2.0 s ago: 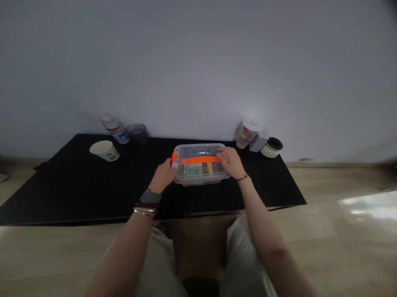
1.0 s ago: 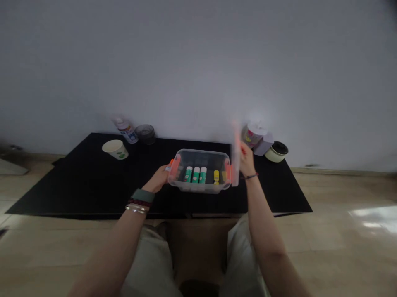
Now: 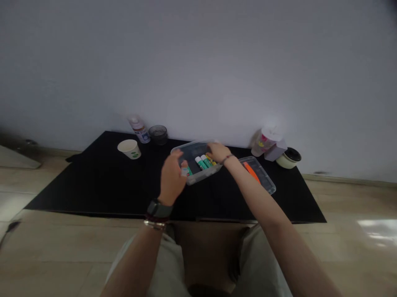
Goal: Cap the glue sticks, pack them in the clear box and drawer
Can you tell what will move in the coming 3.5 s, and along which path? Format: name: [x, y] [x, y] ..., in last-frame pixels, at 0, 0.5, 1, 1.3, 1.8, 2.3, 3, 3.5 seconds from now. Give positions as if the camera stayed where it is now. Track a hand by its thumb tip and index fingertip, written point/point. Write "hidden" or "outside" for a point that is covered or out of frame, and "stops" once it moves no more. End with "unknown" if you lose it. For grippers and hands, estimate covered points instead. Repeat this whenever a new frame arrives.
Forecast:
green glue stick: [206, 162] [202, 166] [202, 169] [224, 135] [214, 192] [211, 218] [211, 221] hidden
yellow glue stick: [211, 159] [217, 155] [225, 149] [232, 144] [224, 181] [228, 186] [227, 200] hidden
yellow glue cap: hidden hidden hidden hidden hidden [229, 175] [231, 187] [271, 158]
white glue cap: [203, 157] [200, 164] [201, 167] [225, 122] [207, 177] hidden hidden hidden
left hand: [184, 164]/[183, 153] [201, 178]/[206, 170] [200, 178]/[207, 171] [202, 174]/[205, 164] [211, 172]/[210, 168] [239, 201]/[231, 202] [234, 197]/[232, 205] unknown
right hand: [210, 156]/[208, 151] [207, 169]/[203, 165] [200, 160]/[202, 156] [220, 137]/[221, 134] [217, 181]/[217, 180] [227, 172]/[225, 178] [228, 179]/[233, 187] [257, 155]/[255, 166]

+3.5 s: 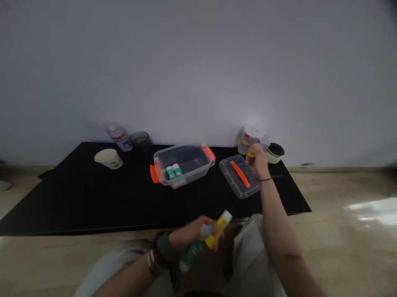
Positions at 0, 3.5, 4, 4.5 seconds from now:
green glue stick: [177, 171] [177, 171] [174, 170] [178, 163]
yellow glue cap: [251, 154] hidden [222, 170] [222, 170]
white glue cap: [176, 167] [176, 167] [174, 161] [173, 156]
right hand: [237, 153]/[237, 163] [197, 154]/[195, 151] [171, 179]/[167, 170] [175, 162]/[171, 154]

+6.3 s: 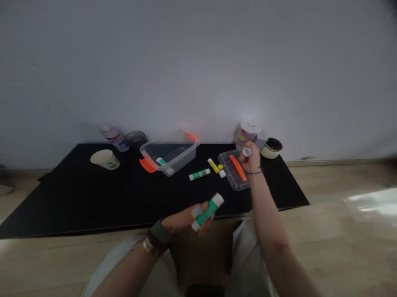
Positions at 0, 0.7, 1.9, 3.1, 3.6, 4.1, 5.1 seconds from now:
green glue stick: [207, 212] [198, 175] hidden [193, 174] stops
green glue stick: [164, 165] [164, 165] hidden [189, 177] [203, 190] [201, 208] [204, 181]
white glue cap: [246, 152] [209, 173] stops
white glue cap: [159, 160] [159, 160] hidden [179, 172] [209, 168] [233, 164] [216, 174]
left hand: [209, 197]/[213, 217] [198, 179]/[194, 172] [183, 180]/[184, 179] [193, 171]/[197, 171] [210, 193]/[210, 188] [208, 198]/[206, 207] [204, 185]/[200, 178]
right hand: [234, 148]/[234, 156] [216, 165]/[218, 165] unknown

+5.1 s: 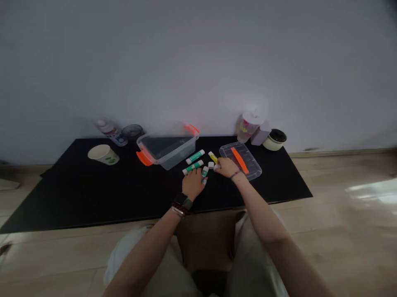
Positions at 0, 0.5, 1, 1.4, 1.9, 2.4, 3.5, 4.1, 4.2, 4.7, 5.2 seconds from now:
green glue stick: [204, 174] [206, 178] [210, 181] [215, 182] [216, 172] [217, 175] [217, 175] [217, 175] [217, 175] [215, 171] [198, 176]
white glue cap: [216, 167] [207, 157] stops
left hand: [205, 178]/[200, 171] [204, 181]/[201, 174] [199, 180]/[196, 179] [195, 191]/[190, 196] [196, 198]/[193, 200] [207, 222]/[200, 226] [176, 154]/[179, 173] [191, 155]/[188, 171] [201, 163]/[193, 172] [208, 182]/[203, 186] [203, 168]/[203, 173]
right hand: [215, 168]/[216, 164] [212, 154]/[211, 153] [215, 186]/[217, 188] [215, 195]/[224, 196] [214, 177]/[222, 175] [223, 237]/[230, 236] [242, 149]/[237, 169] [224, 155]/[227, 167] [216, 164]/[223, 167] [215, 176]/[217, 165] [214, 165]/[216, 162]

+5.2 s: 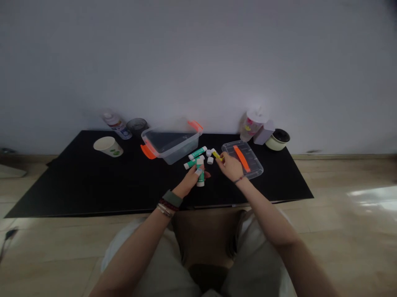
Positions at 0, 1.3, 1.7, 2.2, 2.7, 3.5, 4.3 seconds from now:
green glue stick: [200, 172] [206, 182] [206, 184] [208, 181] [207, 181] [204, 195] [208, 184]
white glue cap: hidden [215, 167] [215, 172] [215, 171] [214, 170] [217, 179] [215, 175]
left hand: [206, 164]/[205, 169] [210, 168]/[213, 180] [214, 173]/[215, 180] [215, 180]/[213, 182] [215, 182]/[213, 180] [215, 186]/[215, 192] [215, 187]/[214, 180]
right hand: [216, 161]/[219, 159] [211, 167]/[211, 165] [212, 168]/[214, 170] [210, 169]/[211, 174] [208, 169]/[210, 173] [207, 177]/[210, 180] [208, 173]/[211, 175]

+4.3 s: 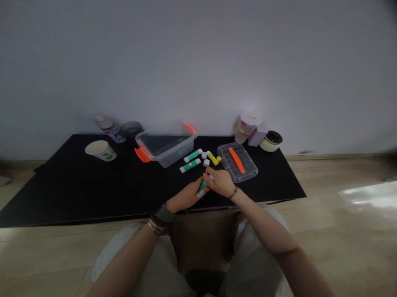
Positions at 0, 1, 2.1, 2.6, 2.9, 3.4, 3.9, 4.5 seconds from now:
green glue stick: [203, 186] [202, 186] [154, 130] hidden hidden hidden [158, 157] [158, 157]
white glue cap: [210, 177] [210, 178] [147, 120] hidden hidden hidden [156, 150] [156, 150]
left hand: [210, 189]/[210, 183] [208, 188]/[209, 184] [157, 129]/[147, 115] [168, 149]/[159, 145] unknown
right hand: [203, 175]/[206, 177] [202, 176]/[205, 179] [210, 161]/[209, 157] [209, 163]/[208, 161] [211, 161]/[212, 159] [211, 165]/[209, 158] [210, 169]/[207, 162] [206, 166]/[206, 161]

